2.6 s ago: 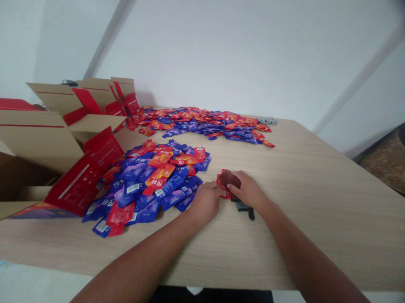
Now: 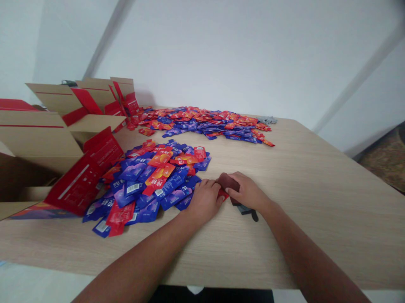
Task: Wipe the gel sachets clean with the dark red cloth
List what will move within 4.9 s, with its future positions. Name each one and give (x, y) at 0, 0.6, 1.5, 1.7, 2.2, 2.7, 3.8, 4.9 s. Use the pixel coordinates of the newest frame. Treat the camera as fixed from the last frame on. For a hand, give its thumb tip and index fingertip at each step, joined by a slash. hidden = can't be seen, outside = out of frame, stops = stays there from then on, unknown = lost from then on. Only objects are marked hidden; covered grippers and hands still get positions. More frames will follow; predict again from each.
dark red cloth with grey cuff: (231, 185) (237, 178) (238, 175) (230, 183) (234, 180) (234, 180) (233, 181) (231, 183)
right hand: (229, 188)/(225, 178) (234, 181)/(234, 174) (235, 177)/(235, 166) (227, 189)/(222, 178) (231, 184)/(228, 173) (231, 184)/(228, 174) (231, 185)/(227, 173) (229, 188)/(222, 176)

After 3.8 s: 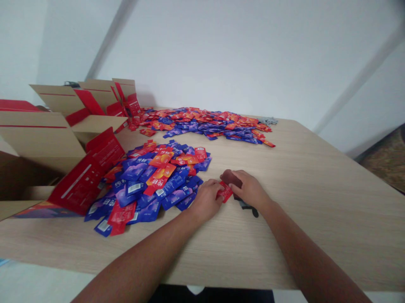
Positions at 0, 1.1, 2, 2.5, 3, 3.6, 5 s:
dark red cloth with grey cuff: (234, 181) (232, 184) (235, 179) (235, 178) (236, 178) (239, 177) (243, 175)
right hand: (231, 185)/(227, 174) (229, 188)/(223, 176) (232, 183)/(229, 175) (233, 182)/(230, 174) (234, 182)/(231, 174) (237, 180)/(235, 173) (241, 178)/(240, 170)

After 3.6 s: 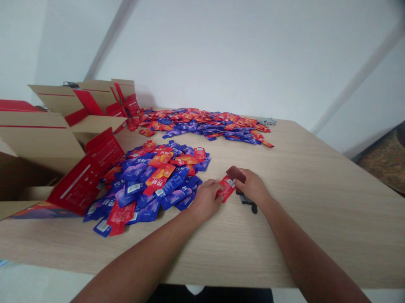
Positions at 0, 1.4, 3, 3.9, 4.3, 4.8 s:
dark red cloth with grey cuff: (238, 177) (242, 175) (232, 179) (234, 196) stops
red gel sachet: (227, 188) (228, 188) (150, 157) stops
left hand: (219, 197)/(224, 195) (218, 197)/(226, 193) (196, 179)/(201, 176) (227, 187)/(230, 183) stops

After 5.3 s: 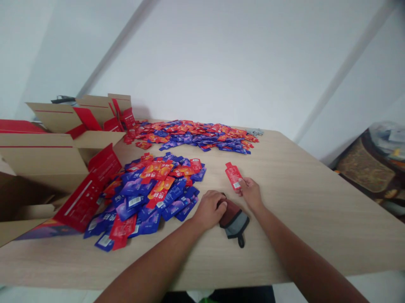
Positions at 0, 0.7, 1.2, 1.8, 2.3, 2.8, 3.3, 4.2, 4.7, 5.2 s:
red gel sachet: (234, 177) (224, 172) (224, 174) (224, 176) (222, 179) (221, 187) (223, 193) (220, 187) (220, 175) (224, 173)
left hand: (226, 203)/(228, 203) (225, 176)/(224, 183) (223, 180)/(221, 184) (225, 181)/(219, 187) (224, 179)/(219, 186) (222, 177)/(218, 185) (225, 180)/(221, 186) (221, 176)/(219, 184) (220, 175)/(217, 183) (223, 178)/(219, 187)
right hand: (239, 178)/(238, 182) (227, 178)/(226, 179) (224, 181)/(223, 187) (225, 181)/(224, 189) (224, 183)/(224, 191) (225, 182)/(227, 192) (228, 179)/(228, 188) (227, 180)/(227, 188) (225, 182)/(225, 189) (227, 180)/(228, 187)

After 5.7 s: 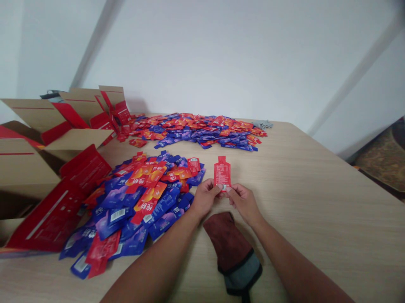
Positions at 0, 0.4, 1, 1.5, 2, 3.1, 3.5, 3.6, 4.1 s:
dark red cloth with grey cuff: (232, 251) (232, 251) (232, 253) (239, 217) (248, 192) (225, 206) (223, 195) (225, 194) (236, 197)
red gel sachet: (222, 175) (219, 174) (218, 173) (217, 173) (222, 189) (223, 189) (223, 198) stops
left hand: (223, 184)/(221, 188) (221, 183)/(219, 185) (220, 182)/(218, 184) (220, 182)/(216, 183) (224, 188)/(219, 185) (232, 233)/(233, 216) (232, 232)/(232, 210) stops
right hand: (228, 187)/(227, 194) (229, 187)/(230, 193) (222, 245)/(213, 221) (236, 205)/(229, 189) (250, 176)/(241, 179) (232, 206)/(217, 196) (232, 196)/(219, 190) (232, 194)/(220, 187) (237, 195)/(230, 183)

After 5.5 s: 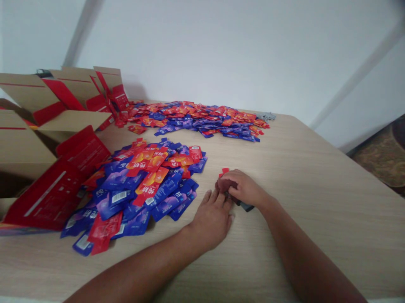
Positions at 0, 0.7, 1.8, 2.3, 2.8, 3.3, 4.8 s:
dark red cloth with grey cuff: (230, 188) (236, 179) (233, 189) (231, 183) (234, 174) (235, 187) (227, 184)
red gel sachet: (225, 182) (226, 185) (223, 181) (225, 185) (226, 184) (220, 189) (222, 193)
left hand: (234, 217)/(234, 199) (233, 216)/(232, 198) (234, 217)/(233, 198) (233, 216)/(232, 197) (233, 216)/(232, 198) (233, 218)/(234, 214) (224, 200)/(219, 195)
right hand: (233, 189)/(219, 186) (237, 180)/(227, 170) (236, 191)/(224, 189) (232, 185)/(221, 182) (236, 175)/(226, 170) (236, 185)/(226, 177) (230, 186)/(219, 176)

